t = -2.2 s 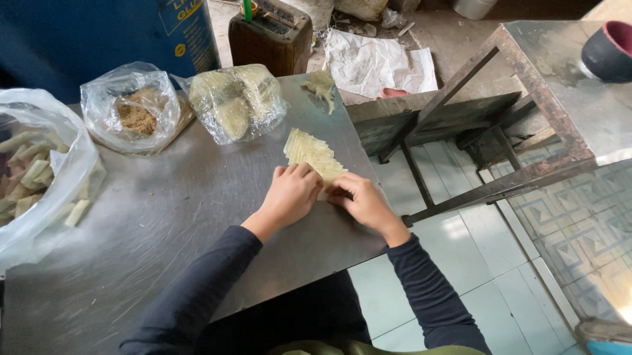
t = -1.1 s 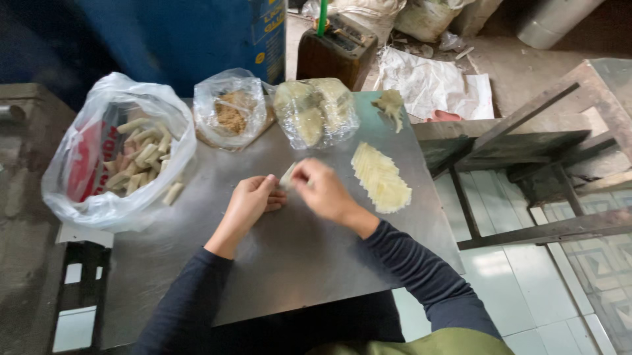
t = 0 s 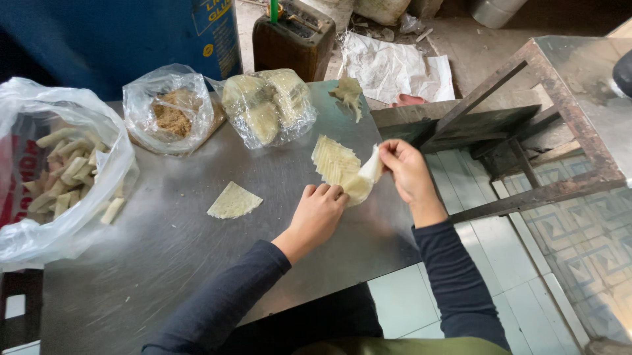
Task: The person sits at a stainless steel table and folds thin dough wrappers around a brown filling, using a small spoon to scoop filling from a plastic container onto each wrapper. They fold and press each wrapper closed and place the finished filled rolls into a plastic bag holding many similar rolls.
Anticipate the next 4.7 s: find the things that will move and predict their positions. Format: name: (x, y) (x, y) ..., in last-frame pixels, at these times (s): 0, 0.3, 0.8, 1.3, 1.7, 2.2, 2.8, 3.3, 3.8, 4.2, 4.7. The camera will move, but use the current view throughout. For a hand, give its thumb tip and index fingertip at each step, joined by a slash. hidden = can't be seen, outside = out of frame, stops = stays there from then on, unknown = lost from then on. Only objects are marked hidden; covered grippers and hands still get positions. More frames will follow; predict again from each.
thin triangular dough wrapper: (365, 176) (309, 142) (223, 202) stops
small clear plastic spoon: hidden hidden hidden hidden (206, 105) (203, 104) (234, 100) (275, 190) (274, 197) (278, 203) (196, 119)
left hand: (338, 210)/(341, 203) (303, 207)/(312, 199) (240, 206)/(221, 204) (248, 213)/(239, 212) (248, 210)/(241, 200) (245, 209)/(239, 199) (240, 208)/(235, 197) (233, 211)/(230, 200) (232, 212)/(229, 200) (229, 208)/(230, 201) (241, 209)/(237, 199)
right hand: (383, 151)/(380, 148) (329, 139)/(329, 133) (263, 149)/(261, 141) (221, 112)/(219, 112) (206, 99)/(205, 97) (203, 90)/(200, 92) (255, 85)/(243, 90) (298, 174)/(289, 179) (296, 191)/(288, 194) (309, 199)/(297, 202) (213, 133)/(191, 110)

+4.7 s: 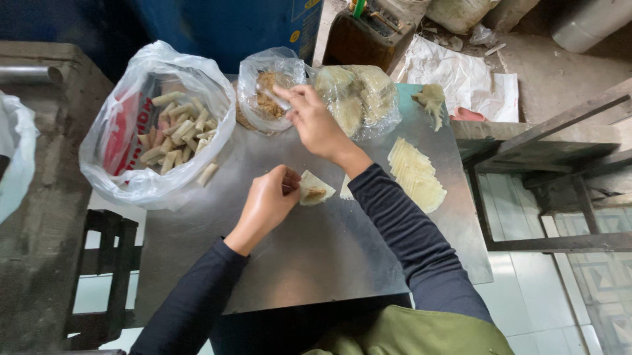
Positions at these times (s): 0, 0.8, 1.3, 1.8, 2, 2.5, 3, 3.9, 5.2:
thin triangular dough wrapper: (314, 189) (314, 190) (308, 187) (306, 181) (302, 181) (305, 179) (307, 177) (306, 160) hidden
thin triangular dough wrapper: (348, 189) (348, 189) (348, 189) (348, 189) (348, 189) (348, 189) (348, 189) (358, 186) (317, 180)
small clear plastic spoon: (275, 98) (267, 105) (267, 105) (267, 105) (267, 105) (267, 105) (267, 105) (267, 105) (276, 75)
left hand: (297, 190)/(295, 180) (306, 196)/(302, 198) (296, 204)/(298, 205) (307, 196)/(297, 192) (301, 186)/(297, 180) (302, 185)/(294, 184) (299, 178)/(297, 179) (307, 161)/(300, 159) (328, 194)/(313, 182)
right hand: (290, 113)/(275, 89) (328, 192)/(334, 188) (319, 205)/(310, 192) (315, 190)/(310, 188) (310, 183)/(311, 177) (312, 183)/(316, 181) (311, 179)/(316, 176) (345, 184)/(352, 171) (270, 67)/(272, 68)

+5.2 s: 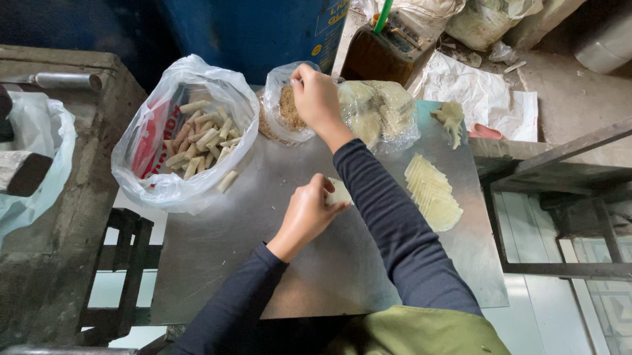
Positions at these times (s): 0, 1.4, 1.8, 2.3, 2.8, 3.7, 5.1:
thin triangular dough wrapper: (338, 193) (331, 194) (330, 194) (333, 194) (337, 196) (327, 188) (326, 180)
small clear plastic spoon: (296, 85) (346, 181) (348, 194) (308, 106) (296, 121) stops
left hand: (341, 204)/(327, 192) (311, 198)/(307, 184) (310, 197)/(307, 184) (314, 194)/(312, 184) (323, 204)/(324, 200) (325, 197)/(321, 190) (314, 179)/(309, 175)
right hand: (291, 77)/(293, 78) (367, 171)/(360, 173) (372, 193)/(365, 193) (306, 111)/(312, 91) (349, 201)/(356, 194) (335, 196)/(331, 191) (329, 177)/(332, 175)

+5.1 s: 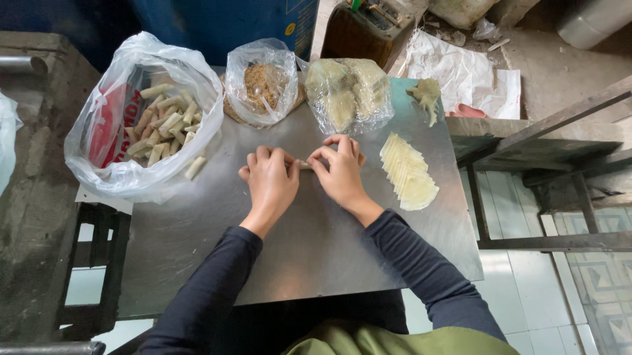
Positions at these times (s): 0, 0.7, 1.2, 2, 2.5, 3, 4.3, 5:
thin triangular dough wrapper: hidden hidden (402, 190) (302, 179) (332, 179) (324, 183) stops
small clear plastic spoon: (267, 105) (267, 105) (267, 105) (267, 105) (271, 103) (277, 80) (336, 180) (272, 89)
left hand: (295, 165)/(290, 162) (267, 128)/(264, 129) (307, 164)/(316, 156) (295, 157)/(302, 167) (311, 184)/(312, 171) (313, 183)/(311, 170) (300, 181)/(296, 166) (308, 181)/(306, 169)
right hand: (311, 163)/(314, 161) (404, 167)/(406, 163) (398, 206)/(399, 202) (305, 163)/(306, 159) (280, 109)/(270, 105) (286, 62)/(282, 71) (365, 178)/(355, 177) (274, 98)/(270, 69)

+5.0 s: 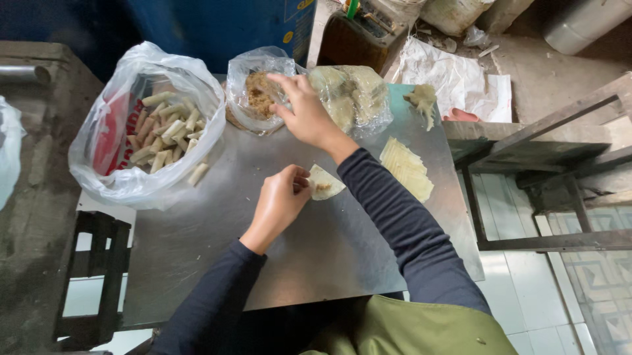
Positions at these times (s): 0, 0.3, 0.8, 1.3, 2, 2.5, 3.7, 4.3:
thin triangular dough wrapper: (324, 183) (324, 185) (320, 182) (321, 183) (317, 180) (314, 177) (309, 171) (311, 170)
small clear plastic spoon: (272, 96) (259, 101) stops
left hand: (307, 186)/(305, 174) (317, 186)/(311, 188) (315, 188)/(307, 191) (314, 191)/(309, 195) (315, 196)/(306, 194) (309, 194)/(306, 192) (306, 177)/(300, 170) (304, 173)/(300, 167)
right hand: (273, 105)/(269, 77) (337, 168)/(341, 160) (330, 189)/(336, 180) (335, 189)/(343, 184) (328, 198)/(318, 183) (321, 191)/(317, 183) (316, 177)/(318, 173) (316, 173)/(323, 169)

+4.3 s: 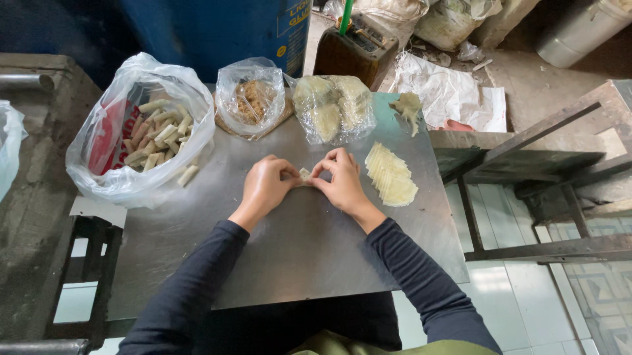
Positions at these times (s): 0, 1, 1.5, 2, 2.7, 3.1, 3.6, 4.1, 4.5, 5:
thin triangular dough wrapper: hidden hidden hidden hidden (388, 189) (411, 167) (316, 195) (320, 198) (316, 202) (320, 198)
small clear plastic spoon: (250, 108) (250, 108) (250, 108) (250, 108) (250, 108) (250, 108) (250, 108) (259, 104) (257, 85) (264, 91)
left hand: (297, 181)/(294, 175) (291, 170)/(284, 160) (305, 169)/(298, 170) (163, 121)/(165, 116) (378, 192)/(376, 187) (369, 193)/(374, 189) (299, 189)/(298, 187) (308, 197)/(306, 186) stops
right hand: (310, 181)/(316, 177) (312, 169)/(317, 165) (352, 147)/(357, 144) (385, 209)/(390, 197) (393, 198)/(392, 191) (414, 157)/(412, 158) (291, 133)/(290, 132) (268, 102)/(266, 100) (249, 64)/(252, 69) (270, 80)/(267, 78)

